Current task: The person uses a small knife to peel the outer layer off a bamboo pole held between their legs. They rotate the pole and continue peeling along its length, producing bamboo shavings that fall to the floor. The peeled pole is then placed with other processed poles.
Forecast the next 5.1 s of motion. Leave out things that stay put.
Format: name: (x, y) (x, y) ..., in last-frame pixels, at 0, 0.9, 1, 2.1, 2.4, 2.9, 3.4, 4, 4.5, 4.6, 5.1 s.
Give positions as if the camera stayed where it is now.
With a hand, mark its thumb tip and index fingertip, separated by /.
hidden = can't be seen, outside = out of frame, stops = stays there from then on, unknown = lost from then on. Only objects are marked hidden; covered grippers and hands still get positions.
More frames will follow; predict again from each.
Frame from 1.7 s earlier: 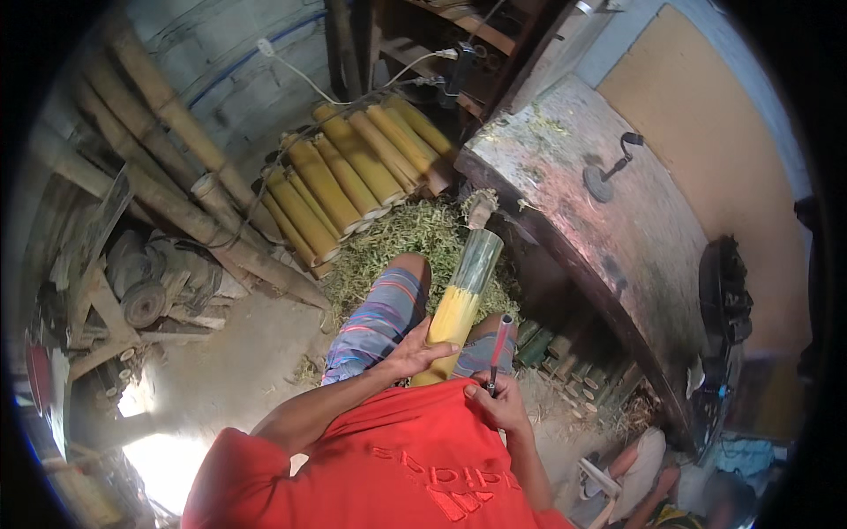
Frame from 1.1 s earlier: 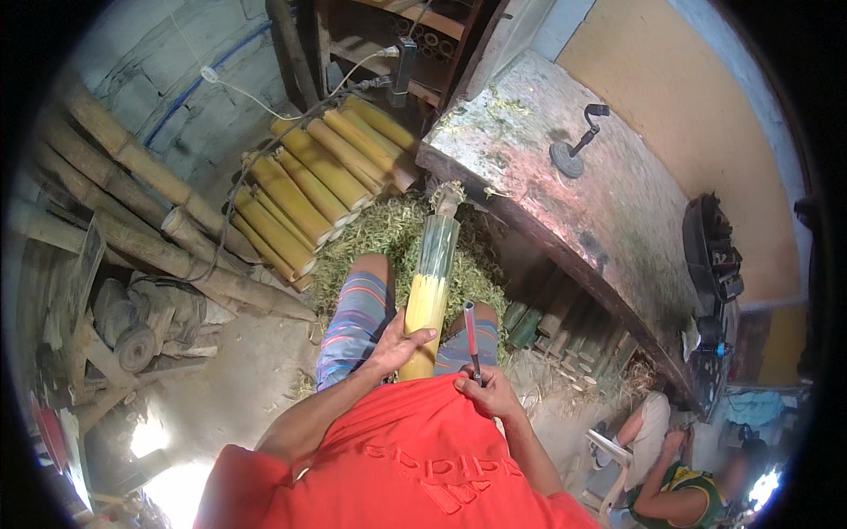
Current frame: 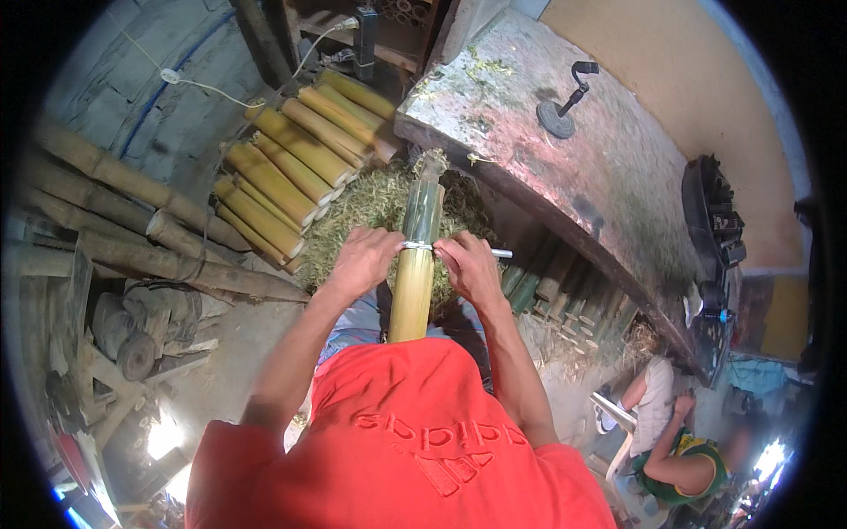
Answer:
long narrow scraping knife: (431, 247) (428, 273) (427, 284) (432, 250) (430, 261) (427, 289) (425, 296) (452, 233) (430, 276) (428, 296) (433, 259)
left hand: (399, 246)/(401, 236) (401, 231)/(399, 228) (401, 266)/(401, 258) (401, 267)/(401, 248) (396, 263)/(394, 262) (390, 286)/(398, 284) (389, 289)/(393, 288) (421, 292)/(397, 268) (388, 281)/(390, 272) (388, 295)/(389, 290) (398, 262)/(396, 260)
right hand: (438, 254)/(438, 246) (440, 220)/(440, 214) (438, 229)/(437, 224) (435, 262)/(440, 256) (434, 263)/(436, 254) (430, 283)/(434, 281) (432, 285)/(433, 282) (457, 244)/(464, 239) (433, 280)/(441, 274) (428, 298)/(435, 291) (432, 257)/(438, 252)

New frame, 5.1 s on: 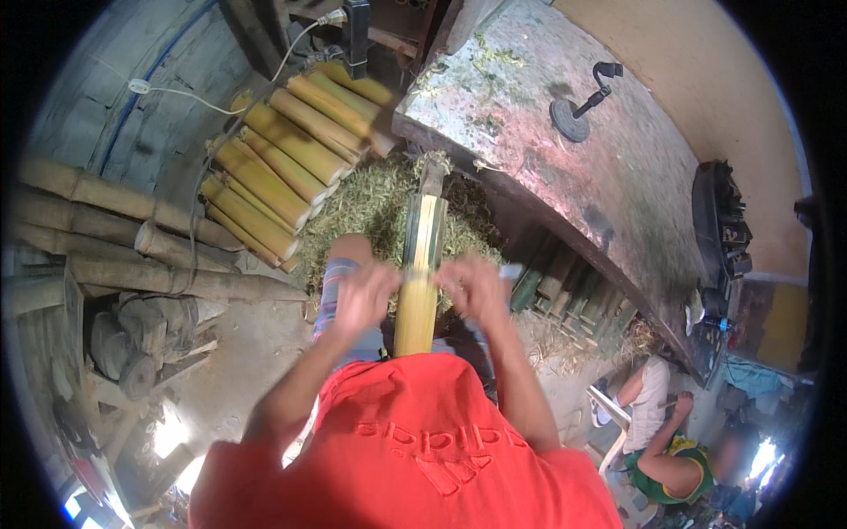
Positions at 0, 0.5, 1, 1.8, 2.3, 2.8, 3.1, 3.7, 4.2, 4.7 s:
long narrow scraping knife: (434, 275) (429, 280) (429, 285) (437, 190) (440, 254) (425, 314) (437, 190) (434, 228) (431, 229) (431, 247)
left hand: (397, 277)/(396, 275) (390, 285)/(389, 281) (386, 289)/(387, 286) (400, 198)/(395, 191) (429, 310)/(399, 279) (389, 313)/(393, 313) (399, 201)/(399, 198) (395, 232)/(400, 229) (397, 238)/(397, 237) (396, 252)/(397, 252)
right hand: (434, 276)/(440, 268) (434, 283)/(440, 280) (429, 290)/(439, 281) (444, 192)/(456, 184) (449, 259)/(459, 252) (425, 317)/(434, 307) (445, 198)/(452, 196) (441, 235)/(446, 232) (440, 236)/(445, 234) (436, 253)/(439, 251)

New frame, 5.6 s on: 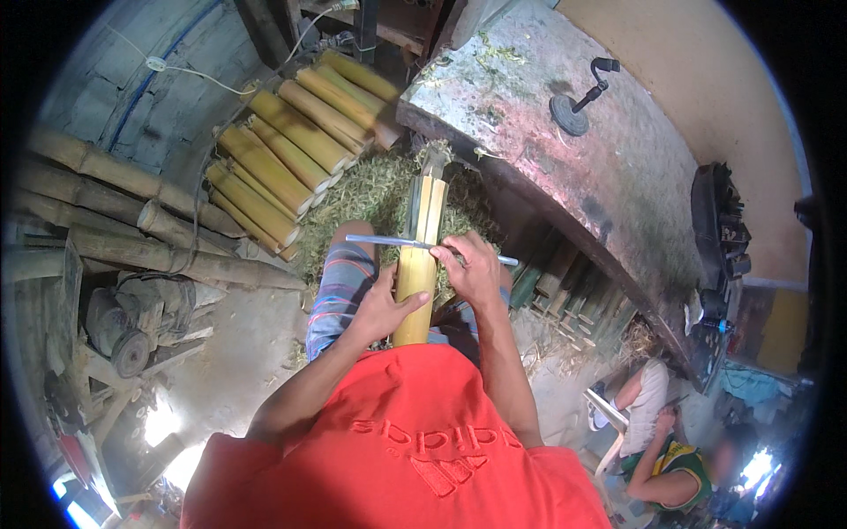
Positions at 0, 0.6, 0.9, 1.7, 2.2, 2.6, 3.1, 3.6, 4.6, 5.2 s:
long narrow scraping knife: (431, 246) (439, 179) (427, 275) (430, 243) (473, 214) (433, 239) (429, 248) (427, 254) (429, 224) (438, 177)
left hand: (423, 288)/(399, 260) (407, 185)/(405, 181) (389, 277)/(390, 274) (395, 240)/(395, 238) (407, 274)/(396, 249) (424, 302)/(393, 270) (391, 253)/(392, 251) (393, 254)/(395, 251) (394, 225)/(394, 224) (405, 178)/(401, 167)
right hand: (435, 248)/(445, 241) (446, 189)/(452, 190) (429, 273)/(438, 267) (434, 240)/(443, 236) (477, 224)/(483, 224) (439, 243)/(449, 237) (429, 250)/(440, 243) (431, 253)/(438, 252) (435, 226)/(439, 223) (445, 185)/(453, 181)

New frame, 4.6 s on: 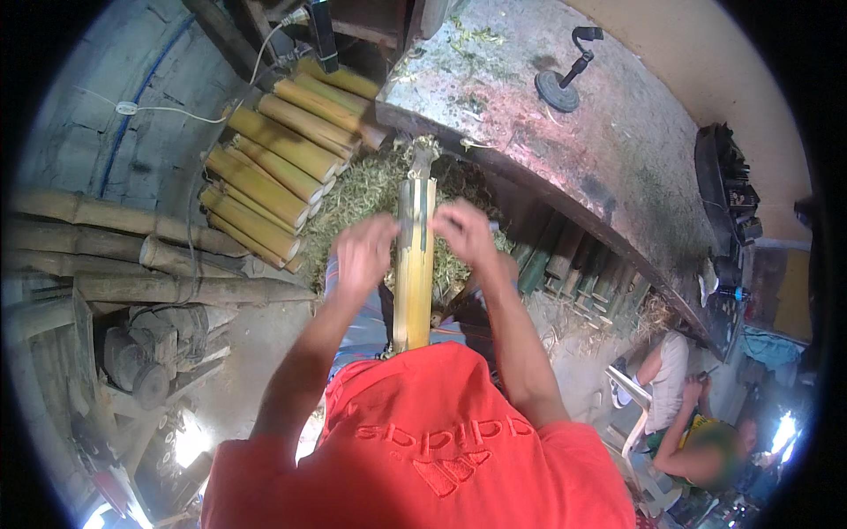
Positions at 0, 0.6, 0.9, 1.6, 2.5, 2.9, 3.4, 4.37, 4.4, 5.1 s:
long narrow scraping knife: (425, 224) (427, 174) (436, 230) (427, 226) (428, 272) (424, 294) (423, 291) (425, 231) (426, 206) (425, 273)
left hand: (389, 230)/(389, 229) (393, 181)/(388, 169) (420, 295)/(396, 268) (391, 232)/(394, 229) (388, 272)/(390, 269) (388, 295)/(389, 292) (381, 284)/(384, 286) (389, 233)/(393, 231) (387, 225)/(392, 223) (384, 276)/(380, 273)
right hand: (431, 225)/(436, 221) (436, 181)/(444, 176) (445, 244)/(451, 236) (437, 228)/(438, 222) (435, 270)/(438, 264) (435, 282)/(437, 278) (432, 283)/(435, 274) (434, 224)/(437, 219) (434, 214)/(437, 209) (434, 270)/(439, 261)

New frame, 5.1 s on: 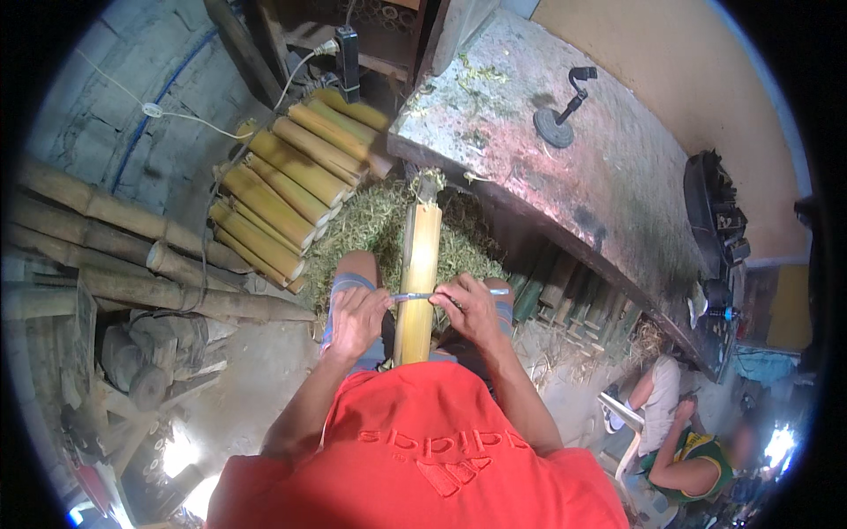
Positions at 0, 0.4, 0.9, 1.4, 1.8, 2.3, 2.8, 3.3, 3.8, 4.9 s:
long narrow scraping knife: (426, 296) (437, 201) (435, 262) (427, 319) (436, 247) (429, 278) (428, 288) (426, 298) (424, 299) (443, 260)
left hand: (387, 298)/(384, 294) (388, 204)/(375, 183) (425, 307)/(404, 290) (390, 320)/(391, 317) (397, 253)/(395, 251) (388, 281)/(394, 279) (387, 291)/(391, 289) (395, 286)/(397, 285) (390, 282)/(395, 278) (427, 322)/(400, 289)
right hand: (435, 293)/(440, 285) (449, 207)/(454, 202) (447, 270)/(448, 261) (436, 323)/(432, 316) (450, 252)/(448, 245) (440, 283)/(440, 279) (438, 292)/(438, 287) (436, 296)/(435, 294) (433, 291)/(434, 287) (455, 272)/(459, 266)

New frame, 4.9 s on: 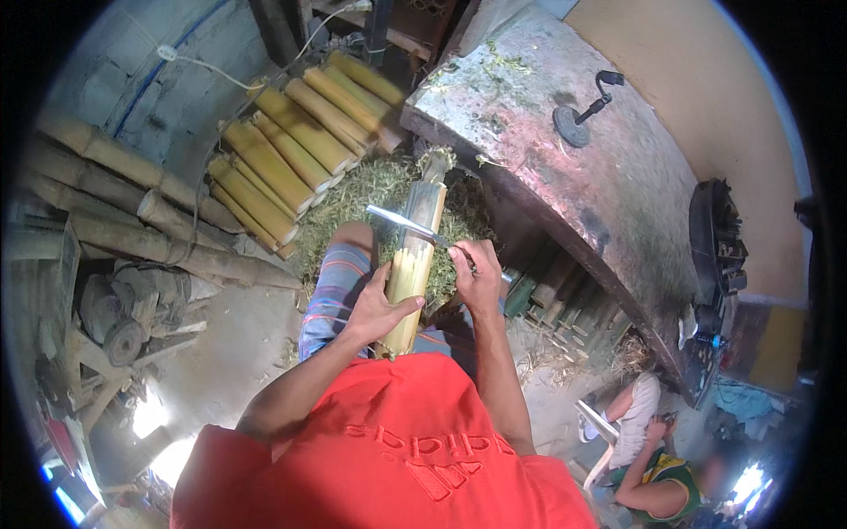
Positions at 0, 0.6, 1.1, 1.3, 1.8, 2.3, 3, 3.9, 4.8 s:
long narrow scraping knife: (442, 241) (422, 263) (424, 268) (438, 187) (444, 195) (429, 244) (428, 256) (434, 233) (433, 248)
left hand: (418, 302)/(394, 265) (389, 263)/(394, 262) (390, 260)/(396, 261) (400, 196)/(400, 195) (410, 186)/(400, 163) (401, 278)/(390, 248) (393, 250)/(393, 250) (394, 236)/(394, 234) (428, 306)/(391, 265)
right hand: (453, 254)/(458, 249) (435, 267)/(435, 262) (435, 267)/(434, 264) (455, 198)/(454, 200) (451, 203)/(454, 198) (434, 249)/(440, 241) (435, 256)/(435, 252) (441, 237)/(443, 231) (439, 252)/(446, 243)

